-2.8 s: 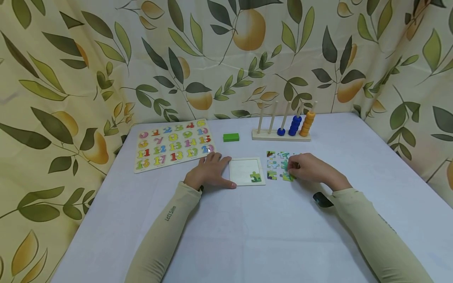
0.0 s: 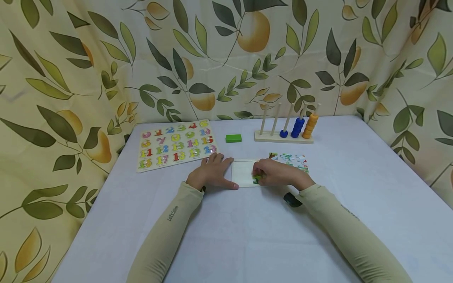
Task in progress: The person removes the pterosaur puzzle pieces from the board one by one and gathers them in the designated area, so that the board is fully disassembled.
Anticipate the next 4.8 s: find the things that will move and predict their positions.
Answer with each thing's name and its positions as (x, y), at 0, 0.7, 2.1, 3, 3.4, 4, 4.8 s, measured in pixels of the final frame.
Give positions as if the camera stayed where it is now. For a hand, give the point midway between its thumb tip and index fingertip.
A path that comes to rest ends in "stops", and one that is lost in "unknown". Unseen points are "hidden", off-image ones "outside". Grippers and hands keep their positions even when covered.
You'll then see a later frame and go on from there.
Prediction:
green jigsaw corner piece: (258, 179) (258, 178) (264, 176) (283, 174) (292, 173) (305, 177) (306, 181)
right hand: (265, 180) (265, 179) (271, 171) (289, 169) (300, 168) (313, 172) (312, 176)

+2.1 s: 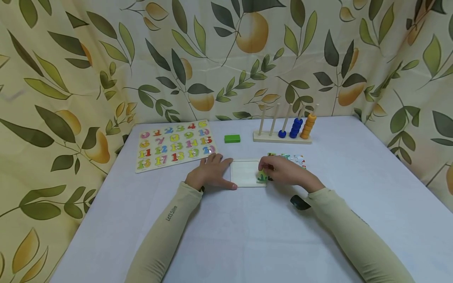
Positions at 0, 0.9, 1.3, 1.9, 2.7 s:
green jigsaw corner piece: (263, 176) (282, 174) (291, 173) (303, 177) (304, 181)
right hand: (270, 171) (288, 169) (298, 168) (312, 172) (310, 176)

